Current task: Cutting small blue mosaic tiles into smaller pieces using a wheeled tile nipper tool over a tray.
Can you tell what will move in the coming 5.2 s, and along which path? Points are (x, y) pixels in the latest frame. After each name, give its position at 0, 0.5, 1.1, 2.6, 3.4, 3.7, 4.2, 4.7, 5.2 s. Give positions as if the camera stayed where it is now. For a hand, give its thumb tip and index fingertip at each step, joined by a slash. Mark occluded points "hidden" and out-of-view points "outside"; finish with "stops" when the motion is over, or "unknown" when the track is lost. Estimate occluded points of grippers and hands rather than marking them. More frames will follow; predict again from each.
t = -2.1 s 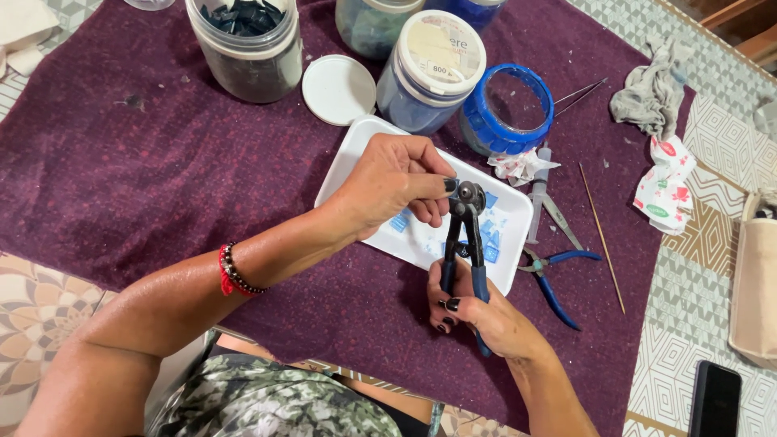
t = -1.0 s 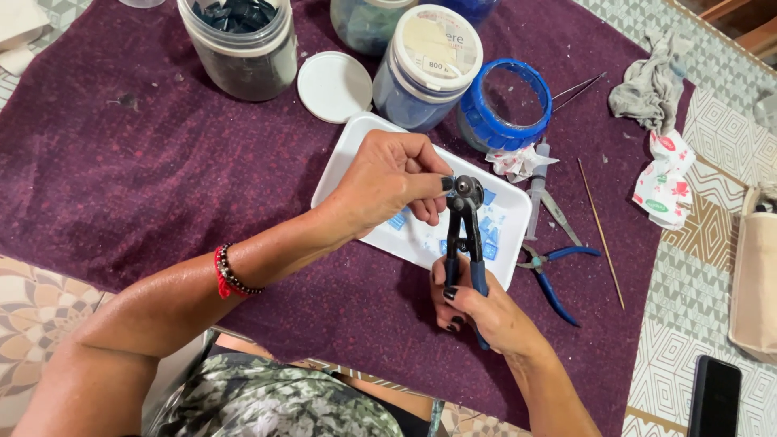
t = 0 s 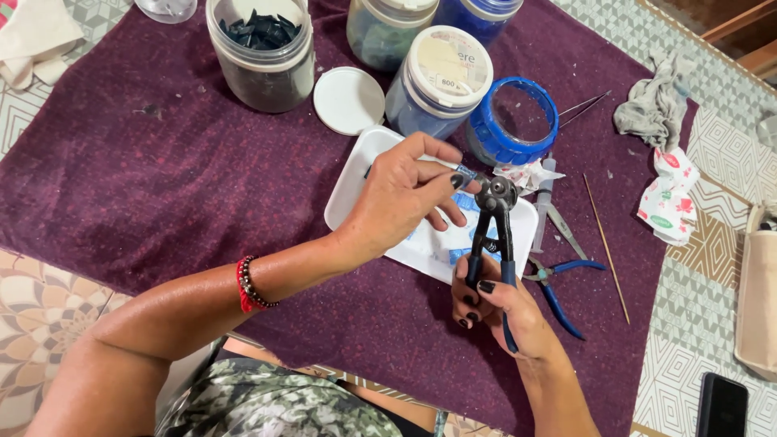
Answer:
wheeled tile nipper with blue handles: (493, 240) (491, 241) (476, 252) stops
small blue mosaic tile: (466, 174) (462, 168) (464, 186) stops
left hand: (453, 179)/(452, 163) (450, 175)/(464, 161) (452, 194)/(468, 182) (447, 198)/(461, 183) (449, 197)/(460, 181) (449, 198)/(458, 184) stops
right hand: (478, 285)/(459, 279) (477, 288)/(457, 281) (465, 303)/(446, 296) (461, 306)/(447, 291) (468, 306)/(443, 291) (468, 309)/(445, 292) (469, 314)/(445, 295) (455, 310)/(447, 295) (463, 315)/(448, 297)

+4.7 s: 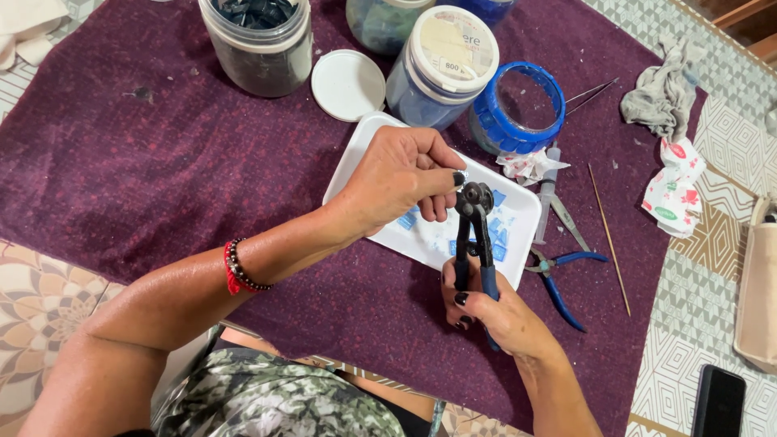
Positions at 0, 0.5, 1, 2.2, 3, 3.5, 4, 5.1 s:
right hand: (455, 302)/(447, 287) (464, 308)/(448, 289) (470, 291)/(448, 279) (466, 309)/(456, 292) (462, 309)/(453, 289) (465, 307)/(457, 290) (465, 312)/(454, 291) (464, 314)/(454, 291)

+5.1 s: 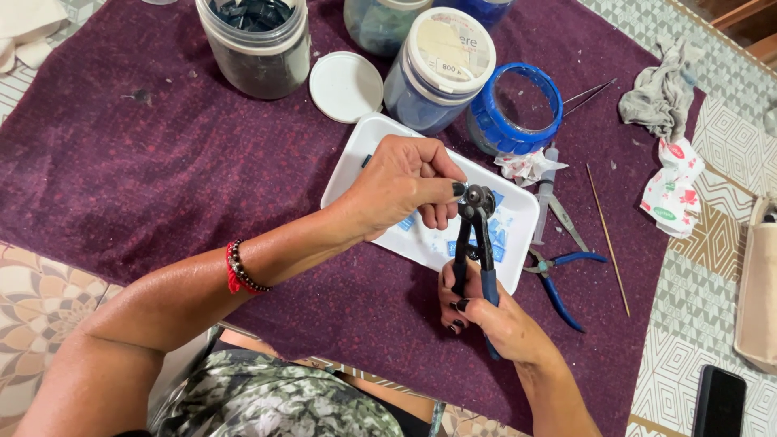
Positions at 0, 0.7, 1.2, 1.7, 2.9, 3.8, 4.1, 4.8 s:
wheeled tile nipper with blue handles: (474, 246) (474, 243) (472, 245) (473, 245) (493, 231) (475, 242) stops
left hand: (455, 195)/(460, 186) (452, 191)/(458, 184) (454, 193)/(456, 186) (451, 193)/(459, 185) (460, 181)/(476, 167) (463, 196)/(459, 190) stops
right hand: (462, 314)/(452, 292) (461, 309)/(453, 291) (459, 314)/(452, 292) (461, 314)/(452, 291) (472, 292)/(458, 274) (464, 311)/(443, 286) (458, 308)/(446, 288) (465, 318)/(445, 290)

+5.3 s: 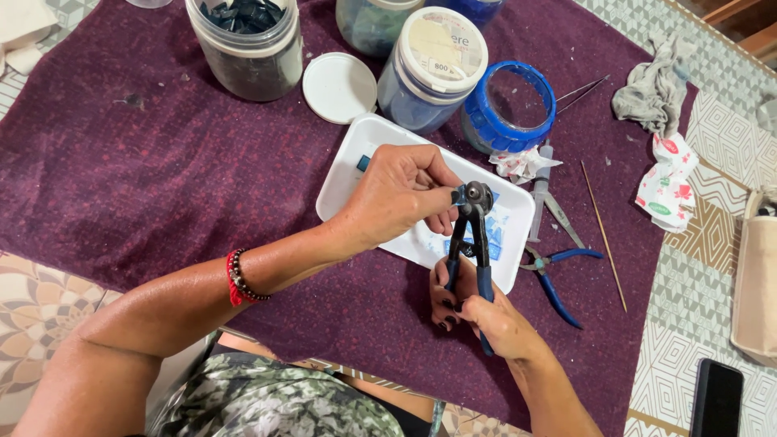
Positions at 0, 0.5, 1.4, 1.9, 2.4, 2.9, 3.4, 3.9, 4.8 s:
wheeled tile nipper with blue handles: (469, 243) (467, 243) (467, 245) (467, 245) (467, 243) (466, 244) (467, 243) (467, 242) (482, 233)
small blue mosaic tile: (459, 194) (459, 195) (460, 195) (460, 195) (458, 192) (458, 194) (457, 192) (455, 191) (457, 168)
left hand: (446, 202)/(453, 196) (446, 204)/(455, 195) (447, 204)/(454, 197) (451, 202)/(456, 196) (451, 198)/(451, 193) (449, 199)/(449, 195) (448, 200)/(448, 194) (444, 198)/(446, 194) (449, 177)/(450, 165)
right hand: (462, 313)/(447, 289) (460, 316)/(444, 289) (461, 319)/(440, 289) (461, 318)/(439, 288) (459, 316)/(437, 289) (458, 319)/(438, 291) (461, 320)/(441, 289) (455, 312)/(446, 287) (465, 296)/(452, 275)

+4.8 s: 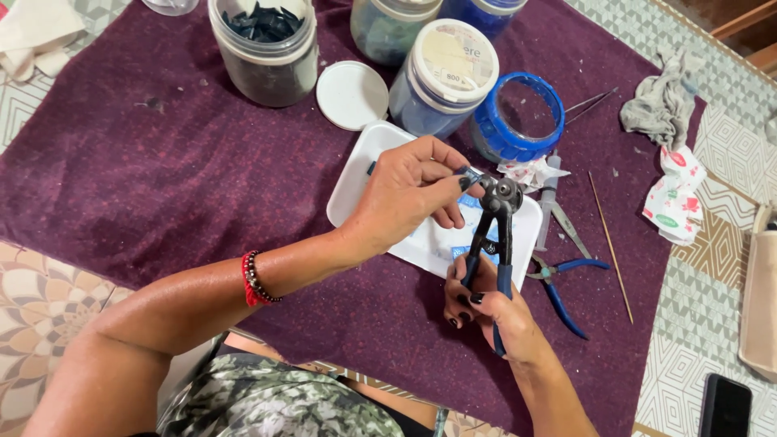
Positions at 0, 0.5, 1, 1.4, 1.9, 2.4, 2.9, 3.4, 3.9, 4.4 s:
wheeled tile nipper with blue handles: (492, 240) (490, 242) (475, 250) stops
small blue mosaic tile: (469, 176) (472, 186) (472, 198) stops
left hand: (460, 184)/(461, 173) (457, 198)/(466, 188) (465, 208)/(466, 201) (462, 208)/(461, 202) (463, 205)/(462, 199) (464, 208)/(461, 202) (464, 208)/(464, 201) (464, 210)/(465, 203) (463, 206)/(465, 203) (468, 205)/(464, 206)
right hand: (474, 302)/(461, 281) (470, 304)/(457, 281) (458, 312)/(442, 287) (454, 311)/(447, 292) (459, 313)/(444, 289) (454, 310)/(450, 292) (458, 317)/(444, 292) (453, 312)/(446, 291) (460, 320)/(447, 292) (460, 319)/(447, 293)

